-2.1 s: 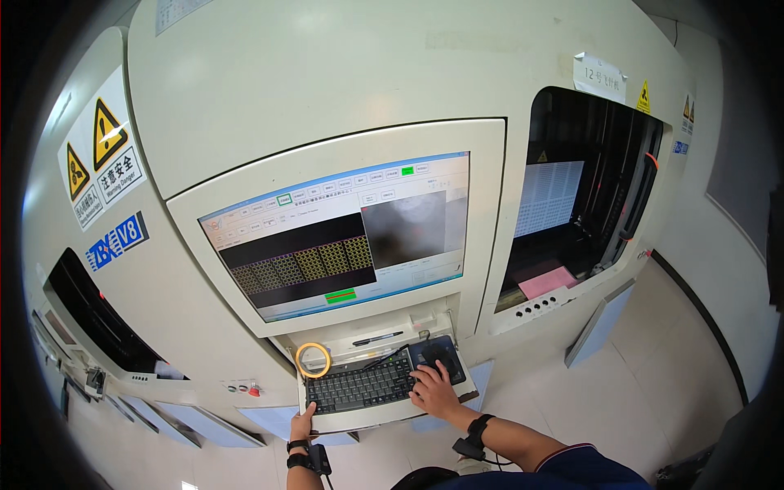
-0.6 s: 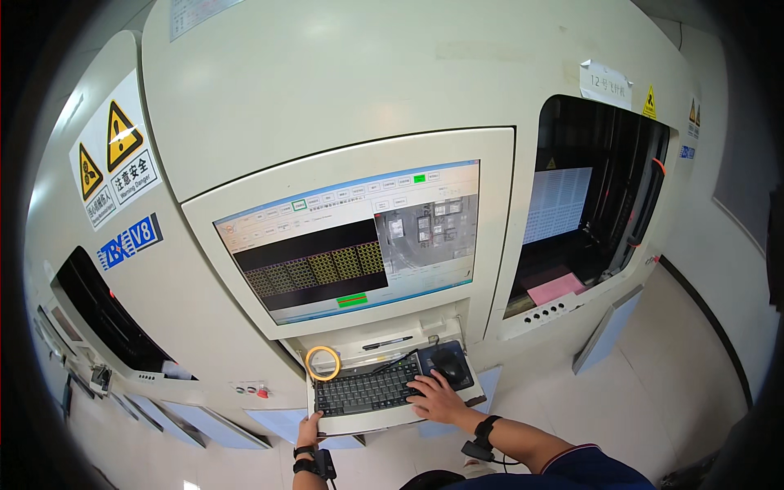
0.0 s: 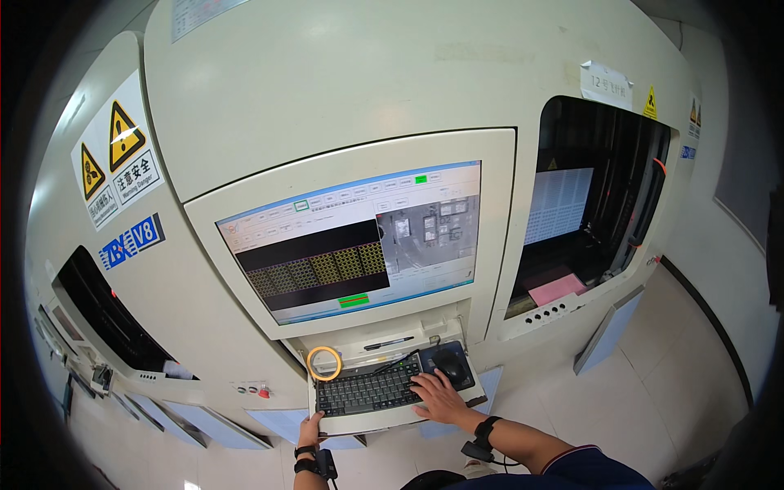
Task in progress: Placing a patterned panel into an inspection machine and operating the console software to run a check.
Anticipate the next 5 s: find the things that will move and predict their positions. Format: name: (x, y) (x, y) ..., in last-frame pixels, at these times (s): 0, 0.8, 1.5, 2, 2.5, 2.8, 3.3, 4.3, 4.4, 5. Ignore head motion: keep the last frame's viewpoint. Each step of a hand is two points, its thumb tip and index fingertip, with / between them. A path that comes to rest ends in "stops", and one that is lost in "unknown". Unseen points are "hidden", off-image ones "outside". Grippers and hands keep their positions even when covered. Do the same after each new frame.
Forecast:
left hand: (322, 413)/(321, 416) (321, 412)/(323, 416) (303, 409)/(313, 420) stops

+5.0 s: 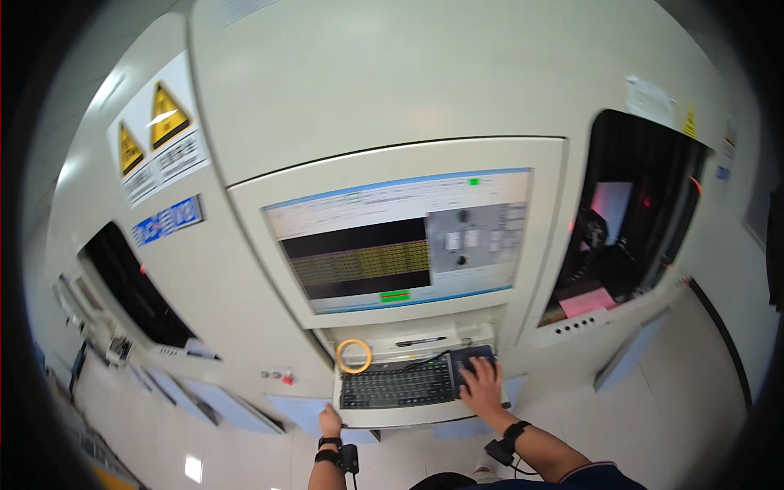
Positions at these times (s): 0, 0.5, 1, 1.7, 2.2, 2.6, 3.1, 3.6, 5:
left hand: (327, 401)/(333, 412) (331, 401)/(340, 411) (330, 401)/(339, 411) (330, 401)/(339, 411) (330, 401)/(339, 411) (331, 401)/(339, 411) (330, 401)/(339, 412) (330, 401)/(339, 412) (343, 405)/(343, 407)
right hand: (463, 387)/(463, 372) (471, 380)/(472, 361) (466, 378)/(472, 359) unknown

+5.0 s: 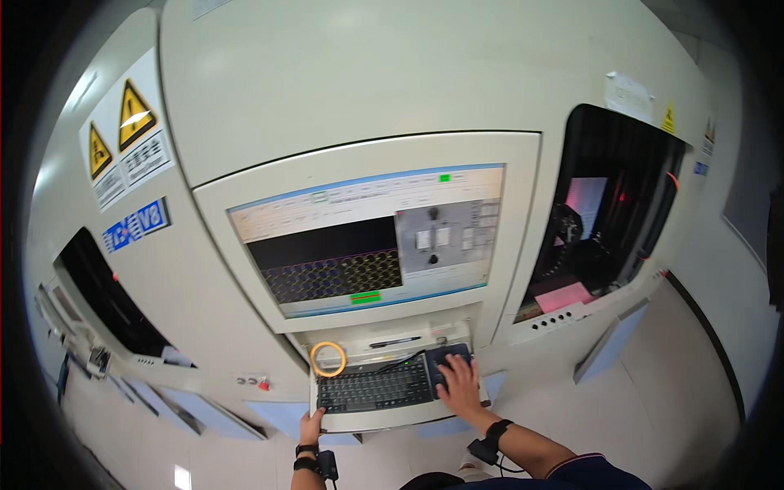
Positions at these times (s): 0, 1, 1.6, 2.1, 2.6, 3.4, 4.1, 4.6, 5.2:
right hand: (440, 386)/(443, 368) (436, 397)/(432, 393) (446, 381)/(446, 361) (447, 380)/(447, 361) (448, 381)/(450, 359) (436, 395)/(431, 388) (432, 399)/(431, 398) (432, 398)/(431, 399) (427, 400)/(422, 392)

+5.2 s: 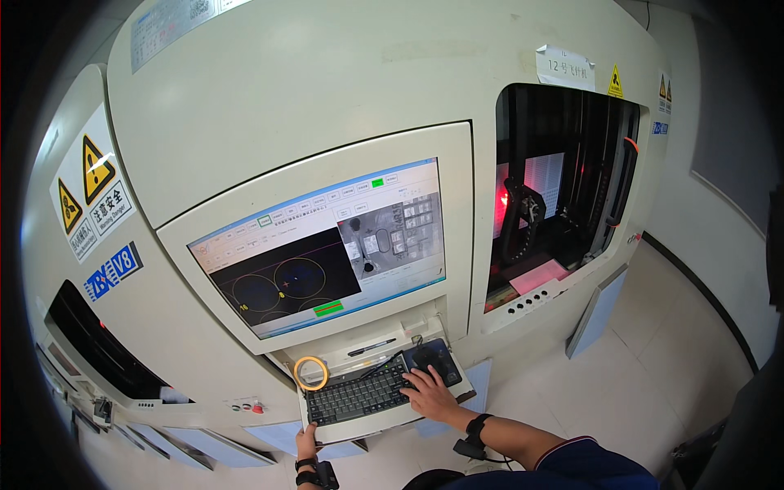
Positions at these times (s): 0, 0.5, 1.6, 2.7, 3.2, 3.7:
left hand: (314, 424)/(317, 427) (313, 422)/(317, 427) (297, 421)/(309, 432) stops

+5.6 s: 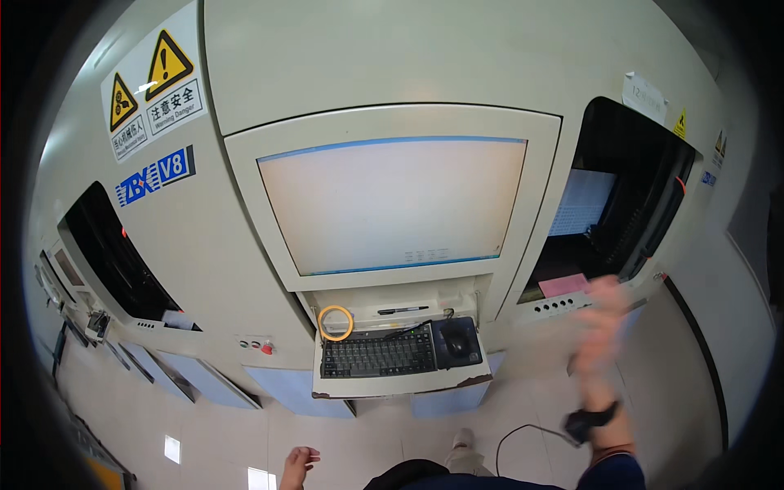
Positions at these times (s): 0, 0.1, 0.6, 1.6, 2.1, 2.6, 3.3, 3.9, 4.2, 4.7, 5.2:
left hand: (304, 448)/(313, 453) (309, 454)/(320, 458) (341, 454)/(351, 459) outside unknown
right hand: (586, 329)/(582, 315) (682, 382)/(690, 338) unknown

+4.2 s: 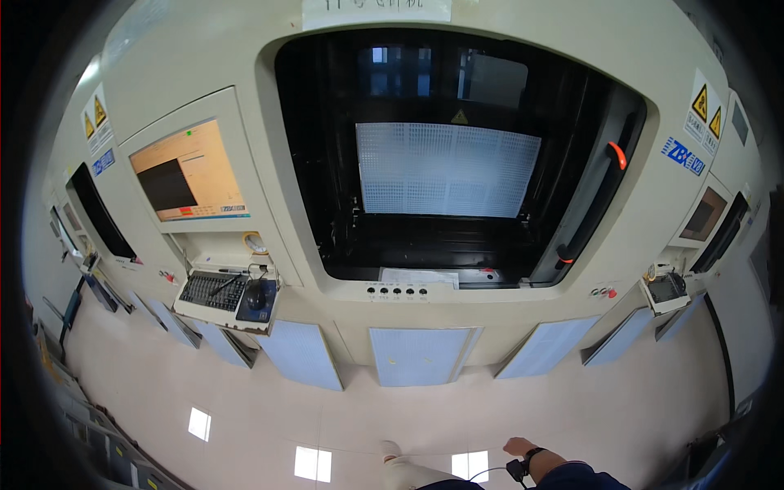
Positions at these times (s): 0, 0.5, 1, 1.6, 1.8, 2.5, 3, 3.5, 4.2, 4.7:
right hand: (501, 447)/(506, 448) (405, 393)/(407, 392) (453, 443)/(455, 445) (328, 413)/(330, 412) (291, 367)/(293, 364) (262, 305)/(266, 286) stops

